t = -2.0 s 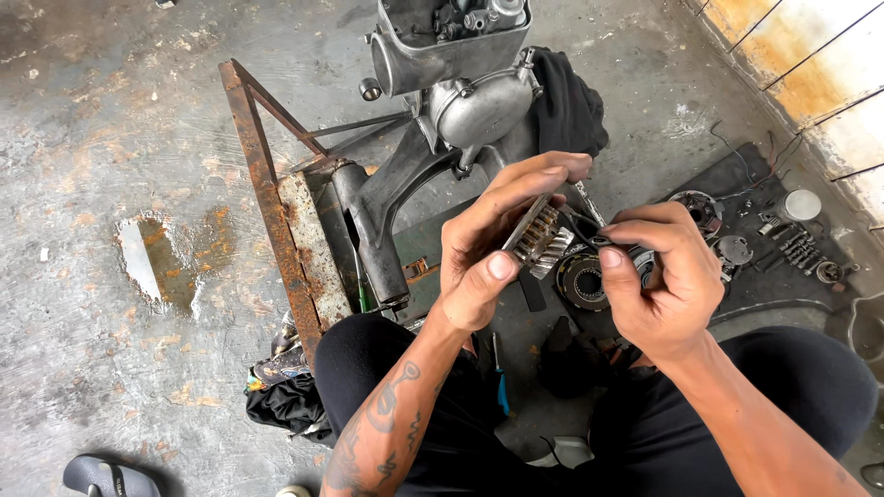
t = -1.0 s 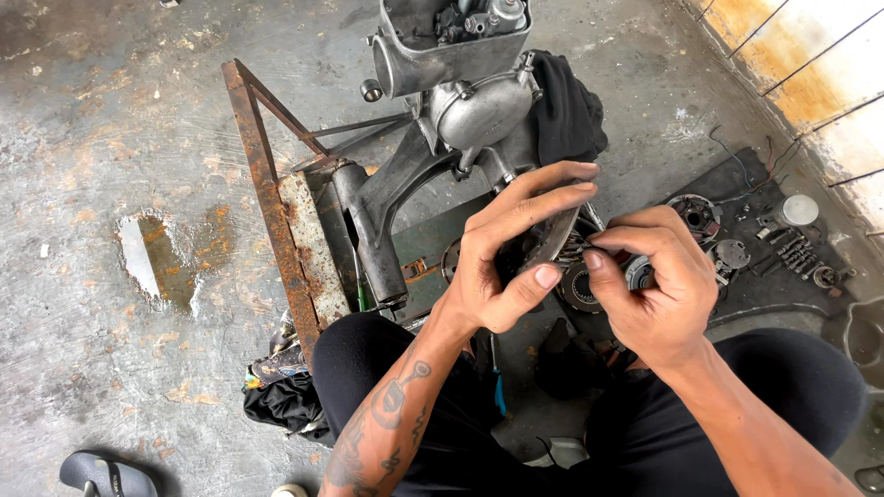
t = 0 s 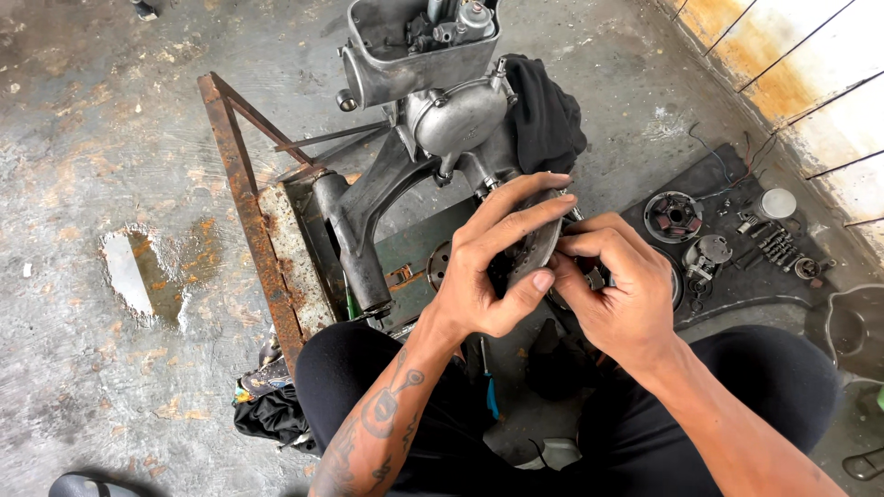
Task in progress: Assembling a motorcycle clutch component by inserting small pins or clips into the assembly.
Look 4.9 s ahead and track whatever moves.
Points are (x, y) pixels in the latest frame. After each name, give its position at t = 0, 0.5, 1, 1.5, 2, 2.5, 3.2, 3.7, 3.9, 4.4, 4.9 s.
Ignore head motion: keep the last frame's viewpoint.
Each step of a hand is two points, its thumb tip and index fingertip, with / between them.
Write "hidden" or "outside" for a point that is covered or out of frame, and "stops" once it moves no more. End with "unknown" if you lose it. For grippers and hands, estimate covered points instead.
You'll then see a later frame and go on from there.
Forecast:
round metal clutch hub with gear: (539, 235) (546, 229) (540, 236) (515, 223) (538, 236) (520, 235) (467, 208) (464, 208) (464, 207) (492, 220) (523, 233)
small thin metal pin: hidden hidden hidden (601, 222) (554, 243) (588, 236) (534, 239) (529, 242) (534, 233) (515, 257) (549, 232)
left hand: (548, 270)/(568, 203) (554, 267)/(574, 189) (549, 272)/(575, 199) (508, 237)/(540, 177) (530, 268)/(565, 203) (516, 259)/(553, 195) (413, 185)/(454, 138) (408, 180)/(450, 145) (387, 170)/(457, 144) (435, 174)/(505, 177) (493, 186)/(520, 161)
right hand: (554, 249)/(559, 251) (549, 247)/(557, 241) (555, 252)/(560, 248) (610, 229)/(614, 226) (561, 246)/(563, 245) (598, 244)/(596, 237) (543, 243)/(541, 235) (537, 247)/(535, 241) (548, 238)/(545, 232) (526, 258)/(522, 252) (556, 236)/(546, 232)

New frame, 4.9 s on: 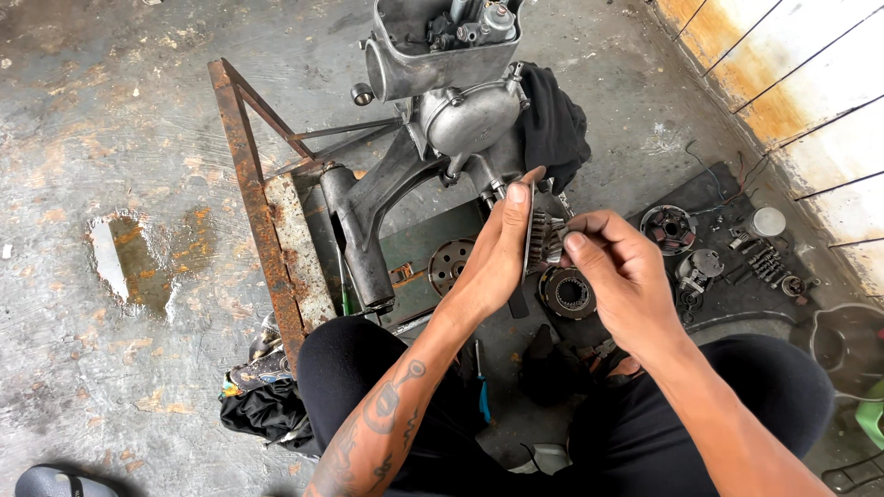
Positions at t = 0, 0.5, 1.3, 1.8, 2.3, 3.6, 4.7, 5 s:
round metal clutch hub with gear: (540, 232) (537, 223) (522, 226) (527, 228) (532, 226) (502, 221) (529, 215) (533, 216)
small thin metal pin: (564, 233) (563, 232) hidden hidden hidden (526, 268) (541, 247) (534, 244)
left hand: (517, 183)/(538, 162) (527, 210)/(535, 138) (521, 192)/(518, 157) (529, 194)/(518, 162) (532, 200)/(524, 162) (490, 181)/(516, 137) (524, 196)/(523, 147) (533, 200)/(527, 148)
right hand: (571, 237)/(561, 233) (571, 237)/(562, 233) (535, 245)/(535, 246) (534, 246)/(541, 250) (538, 248)/(542, 251) (536, 267)/(535, 255) (552, 245)/(553, 234) (542, 244)/(540, 236)

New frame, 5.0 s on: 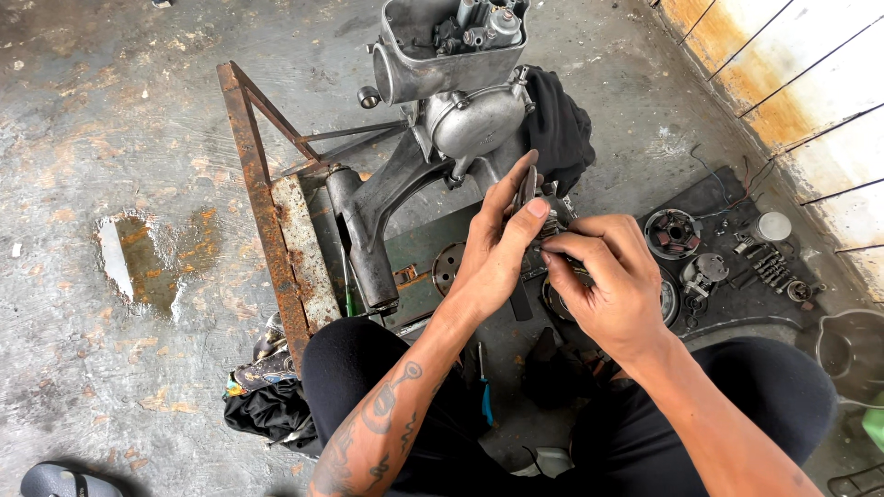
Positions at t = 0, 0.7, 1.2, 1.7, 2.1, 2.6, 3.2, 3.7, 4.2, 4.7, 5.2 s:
round metal clutch hub with gear: (539, 218) (537, 216) (538, 215) (533, 217) (534, 219) (519, 221) stops
small thin metal pin: (539, 246) hidden hidden (561, 252) (545, 250) (551, 253) hidden hidden hidden hidden hidden
left hand: (539, 202)/(532, 151) (546, 212)/(537, 158) (547, 211)/(537, 156) (533, 204)/(531, 152) (531, 199)/(535, 152) (510, 193)/(533, 158) (531, 192)/(531, 162) (531, 192)/(522, 163) (529, 194)/(521, 163) (531, 191)/(525, 163) (532, 187)/(525, 163)
right hand: (547, 245)/(545, 238) (549, 246)/(544, 246) (548, 246)/(545, 246) (575, 251)/(571, 246) (558, 249)/(554, 246) (565, 255)/(559, 250) (538, 250)/(533, 251) stops

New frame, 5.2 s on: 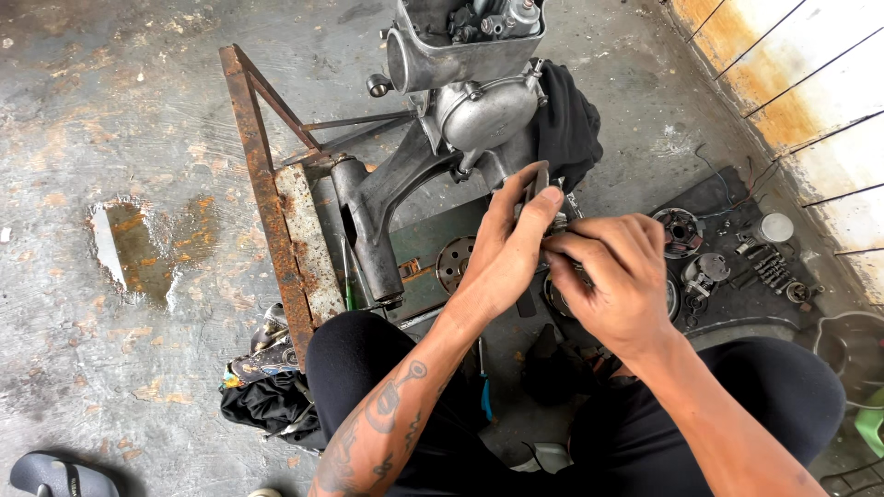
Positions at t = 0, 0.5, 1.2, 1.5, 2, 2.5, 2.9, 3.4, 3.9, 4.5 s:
round metal clutch hub with gear: (540, 211) (535, 218) (561, 213) (550, 218) (556, 218) (557, 214) (559, 216) (553, 212) (558, 218) (548, 229)
small thin metal pin: hidden (556, 246) (576, 235) (564, 236) hidden hidden hidden (568, 237) stops
left hand: (556, 182)/(544, 157) (531, 162)/(532, 166) (562, 208)/(563, 146) (546, 196)/(550, 158) (571, 215)/(558, 160) (564, 213)/(561, 153) (570, 213)/(566, 155) (542, 197)/(548, 148) (550, 186)/(551, 146) (533, 175)/(557, 173)
right hand: (554, 247)/(549, 242) (566, 250)/(564, 235) (575, 242)/(574, 230) (566, 240)/(575, 230) (559, 235)/(570, 234) (565, 236)/(574, 238) (564, 234)/(574, 237) (579, 237)/(581, 236) (578, 243)/(575, 230) (583, 238)/(582, 228)

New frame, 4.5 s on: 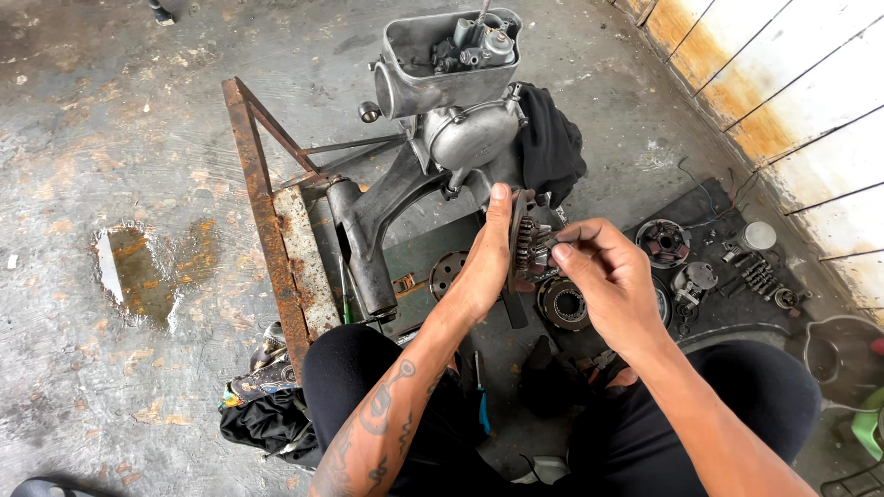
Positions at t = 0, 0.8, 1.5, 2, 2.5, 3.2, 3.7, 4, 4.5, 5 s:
round metal clutch hub with gear: (525, 240) (546, 226) (540, 229) (543, 231) (538, 233) (531, 229) (520, 230) (523, 228) (525, 228) (531, 225)
small thin metal pin: (550, 243) (583, 224) (550, 244) (549, 245) (548, 247) (546, 245) (548, 240) (538, 247) hidden hidden
left hand: (505, 191)/(533, 189) (530, 224)/(541, 159) (542, 228)/(546, 172) (551, 235)/(556, 183) (542, 226)/(550, 181) (524, 212)/(532, 173) (508, 201)/(522, 170) (514, 212)/(522, 170) (527, 217)/(531, 174) (532, 218)/(537, 174)
right hand: (559, 248)/(558, 239) (590, 232)/(582, 225) (552, 249)/(557, 237) (549, 247)/(561, 246) (553, 249)/(557, 242) (553, 248)/(554, 246) (561, 247)/(561, 246) (553, 247)/(549, 243) (533, 256)/(535, 254) (539, 251)/(540, 252)

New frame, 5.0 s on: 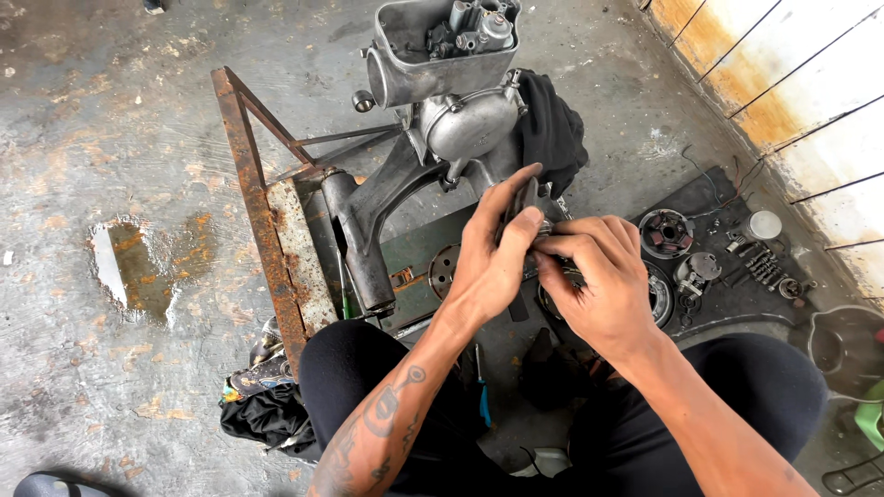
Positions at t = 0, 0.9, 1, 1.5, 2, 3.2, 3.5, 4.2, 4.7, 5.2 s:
round metal clutch hub with gear: (530, 220) (508, 220) (504, 217) (487, 212) (485, 213) (484, 215) (490, 220) (528, 236) (520, 239) (513, 237)
small thin metal pin: hidden (543, 245) (541, 245) (534, 248) (536, 250) (533, 247) (512, 255) (549, 235) (537, 245) (522, 245)
left hand: (532, 212)/(536, 165) (494, 177)/(512, 157) (481, 173)/(511, 159) (428, 173)/(497, 151) (419, 176)/(492, 153) (430, 178)/(491, 158) (448, 179)/(495, 166) (513, 179)/(537, 191) (513, 180)/(528, 195) (511, 180)/(508, 197)
right hand: (539, 246)/(540, 247) (552, 245)/(555, 239) (552, 242)/(553, 239) (541, 248)/(543, 244) (545, 248)/(548, 245) (543, 247)/(543, 241) (523, 255)/(523, 247) (561, 243)/(559, 234) (549, 240)/(553, 236) (533, 242)/(532, 241)

